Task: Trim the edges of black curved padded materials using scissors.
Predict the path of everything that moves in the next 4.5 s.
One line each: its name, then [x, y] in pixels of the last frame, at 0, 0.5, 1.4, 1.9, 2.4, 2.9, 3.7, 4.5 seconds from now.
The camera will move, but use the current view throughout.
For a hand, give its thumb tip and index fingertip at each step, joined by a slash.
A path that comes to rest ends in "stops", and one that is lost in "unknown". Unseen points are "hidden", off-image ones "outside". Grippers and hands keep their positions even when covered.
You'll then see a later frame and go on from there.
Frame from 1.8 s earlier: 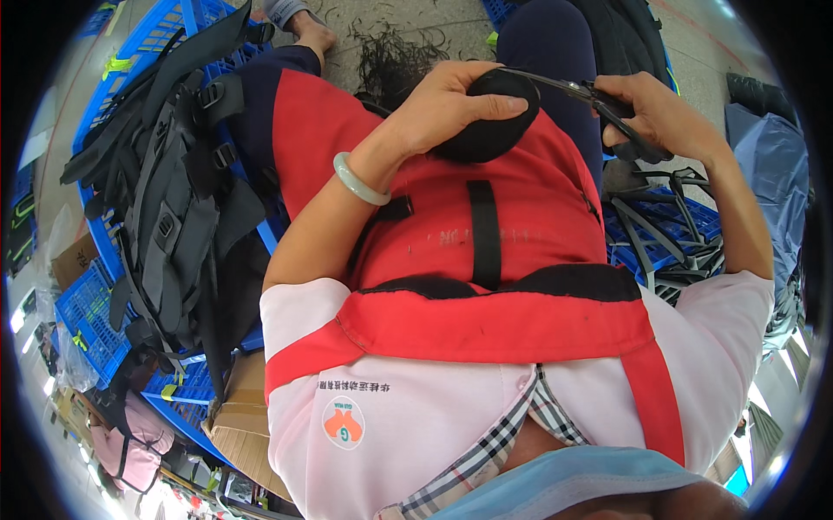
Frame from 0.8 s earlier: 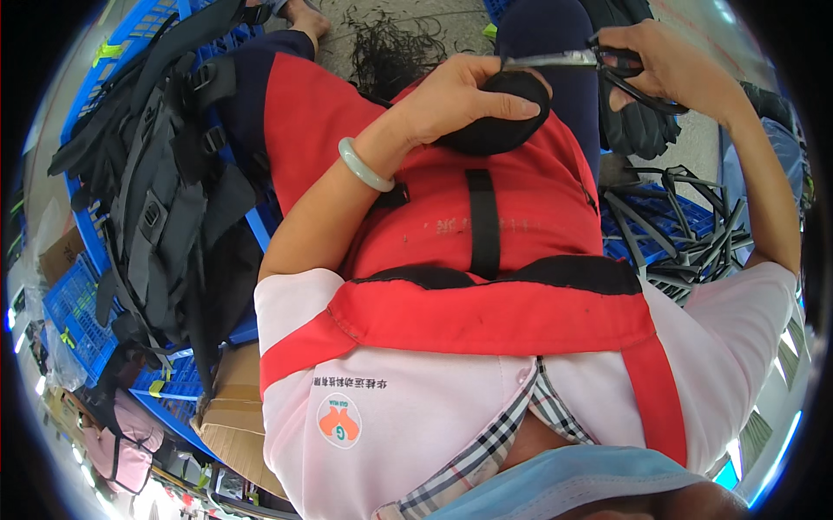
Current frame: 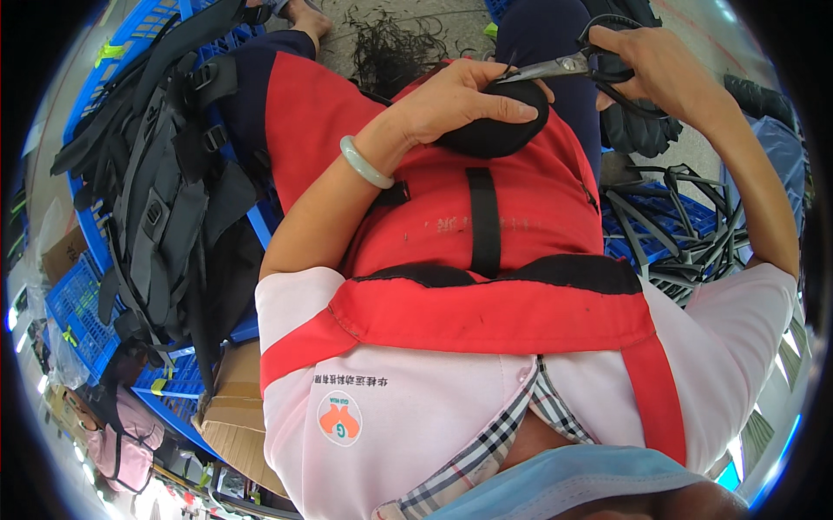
black curved padded strap: [489, 129] [480, 124] [476, 125] [479, 94] outside outside outside outside
black-handled scissors: [583, 64] [585, 46] [582, 65] [527, 46] [518, 0] [457, 81] [452, 66] [440, 66]
left hand: [530, 118]/[543, 101] [525, 107]/[536, 86] [519, 102]/[529, 88] [504, 78]/[499, 30] [453, 17]/[453, 10] [363, 28]/[348, 2] [387, 31]/[371, 16] [370, 41]/[358, 19]
right hand: [615, 97]/[602, 45] [611, 84]/[602, 33] [602, 102]/[599, 56] [518, 67]/[525, 55] [479, 40]/[488, 25] [463, 154]/[473, 107] [451, 133]/[461, 90] [444, 121]/[464, 83]

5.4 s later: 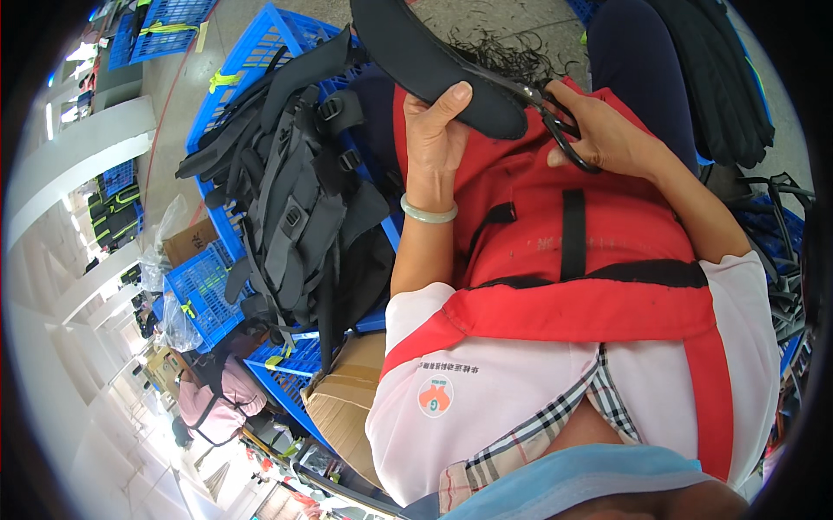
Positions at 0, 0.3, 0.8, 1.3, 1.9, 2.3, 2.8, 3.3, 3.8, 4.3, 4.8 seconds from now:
black curved padded strap: [406, 55] [406, 54] [398, 56] [406, 61] [410, 59] [409, 66] [417, 67] [410, 60] [423, 65] [428, 64] [432, 65]
left hand: [465, 82]/[454, 70] [473, 89]/[460, 75] [471, 94]/[455, 69] [468, 99]/[455, 75] [475, 90]/[459, 58] [461, 89]/[441, 63] [460, 93]/[443, 67] [472, 86]/[455, 54] [470, 88]/[455, 69] [480, 88]/[466, 70] [483, 90]/[476, 72]
right hand: [545, 156]/[556, 106] [559, 179]/[556, 101] [545, 177]/[548, 103] [535, 142]/[547, 111] [539, 132]/[538, 91] [543, 160]/[544, 98] [545, 127]/[546, 99] [538, 122]/[540, 92] [546, 133]/[541, 90] [538, 122]/[538, 95] [537, 116]/[544, 95]

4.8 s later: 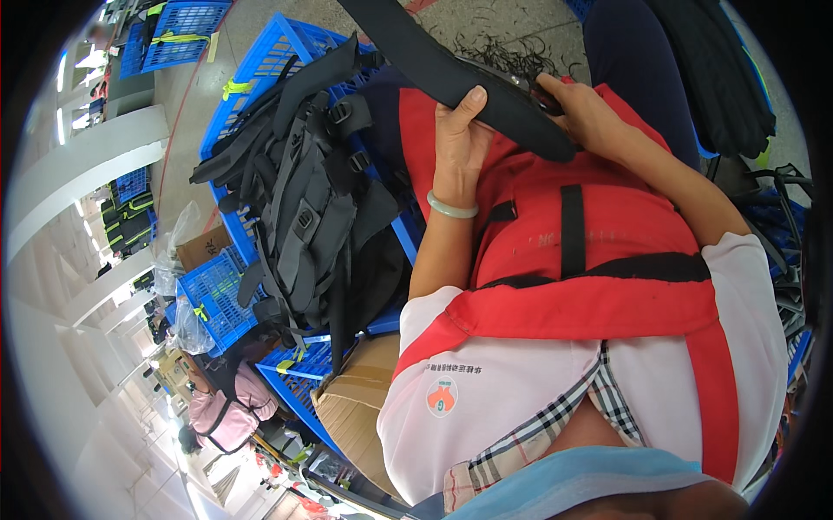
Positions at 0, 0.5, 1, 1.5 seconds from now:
black curved padded strap: [432, 68] [441, 68] [425, 56] [428, 93]
black-handled scissors: [526, 86] [525, 82] [539, 107] [571, 78]
left hand: [482, 90]/[475, 73] [488, 93]/[483, 78] [464, 87]/[444, 74] [467, 105]/[446, 83]
right hand: [538, 114]/[543, 93] [539, 113]/[544, 94] [561, 119]/[551, 99] [570, 104]/[567, 87]

